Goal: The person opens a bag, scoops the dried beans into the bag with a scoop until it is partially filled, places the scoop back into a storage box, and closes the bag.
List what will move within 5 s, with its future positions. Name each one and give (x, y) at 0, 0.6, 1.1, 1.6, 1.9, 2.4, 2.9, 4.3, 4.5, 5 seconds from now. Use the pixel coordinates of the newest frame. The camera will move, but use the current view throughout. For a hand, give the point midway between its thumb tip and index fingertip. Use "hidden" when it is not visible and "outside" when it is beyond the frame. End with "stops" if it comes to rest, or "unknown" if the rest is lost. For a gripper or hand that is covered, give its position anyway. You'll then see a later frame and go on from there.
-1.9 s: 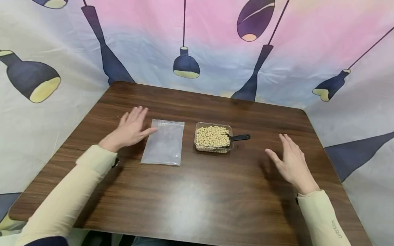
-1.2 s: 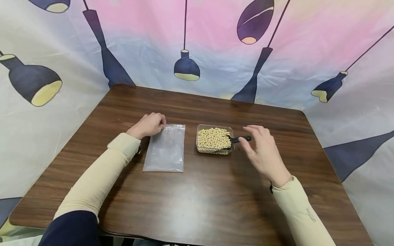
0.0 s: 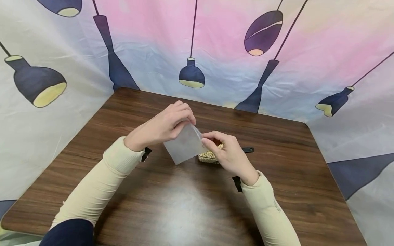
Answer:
clear plastic zip bag: (184, 143) (190, 140) (188, 151) (188, 154) (188, 153) (191, 151) (191, 151) (197, 147) stops
left hand: (186, 123) (192, 118) (193, 135) (192, 137) (192, 137) (195, 140) (194, 140) (201, 137) stops
right hand: (196, 140) (197, 141) (195, 140) (196, 134) (196, 137) (200, 138) (205, 140) (205, 138) (203, 137) (210, 134)

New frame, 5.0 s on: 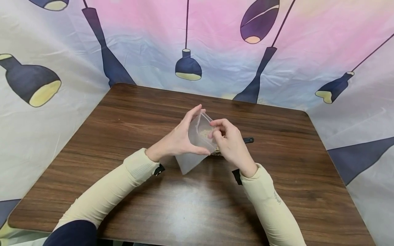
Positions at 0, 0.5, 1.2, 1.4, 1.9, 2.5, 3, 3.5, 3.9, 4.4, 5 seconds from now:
clear plastic zip bag: (197, 139) (199, 139) (196, 137) (195, 136) (196, 134) (195, 127) (190, 126) stops
black plastic scoop: (247, 141) (247, 141) (247, 141) (247, 141) (247, 141) (247, 141) (236, 139) (237, 136) (239, 134) (240, 131) (244, 112)
left hand: (200, 129) (202, 132) (201, 129) (200, 128) (198, 129) (193, 122) (190, 119) stops
right hand: (208, 127) (199, 133) (194, 137) (194, 138) (196, 144) (249, 131) (244, 140) (246, 136) (253, 134) (254, 134) (264, 118)

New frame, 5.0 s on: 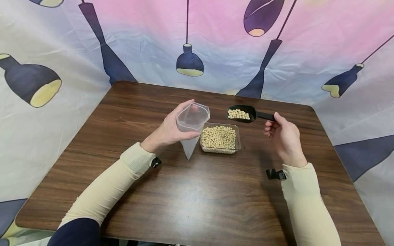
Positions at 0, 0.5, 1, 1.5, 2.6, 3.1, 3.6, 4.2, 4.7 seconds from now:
black plastic scoop: (248, 115) (238, 98) (230, 97) (232, 97) (232, 94) (243, 115) (237, 130) (234, 135) (234, 137)
right hand: (268, 115) (259, 95) (252, 91) (253, 90) (257, 88) (258, 108) (250, 123) (246, 130) (247, 133)

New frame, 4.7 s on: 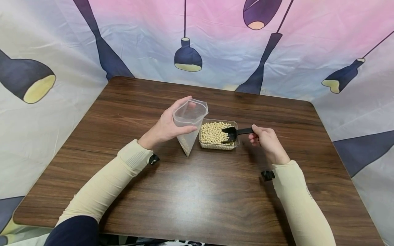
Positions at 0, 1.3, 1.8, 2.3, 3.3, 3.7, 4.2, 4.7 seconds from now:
black plastic scoop: (233, 133) (241, 114) (233, 102) (225, 93) stops
right hand: (246, 130) (259, 115) (254, 103) (249, 92) (249, 90) (250, 90) (253, 90) (255, 87)

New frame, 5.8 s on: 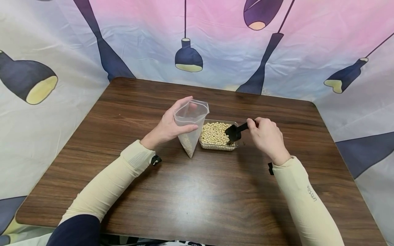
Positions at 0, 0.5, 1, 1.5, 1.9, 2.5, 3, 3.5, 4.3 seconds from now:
black plastic scoop: (236, 132) (234, 134) (233, 137) (234, 135) (233, 135) (242, 124) (244, 105) (233, 94) (229, 90)
right hand: (245, 126) (247, 131) (246, 139) (247, 137) (245, 139) (256, 130) (262, 113) (255, 100) (253, 93)

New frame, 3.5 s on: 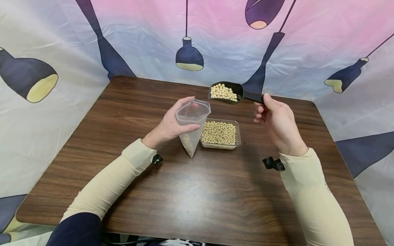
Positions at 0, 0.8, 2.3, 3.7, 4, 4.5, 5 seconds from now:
black plastic scoop: (235, 93) (231, 89) (232, 81) (249, 86) (243, 120) (236, 126) (234, 129)
right hand: (256, 99) (254, 92) (258, 83) (273, 88) (252, 114) (246, 120) (247, 125)

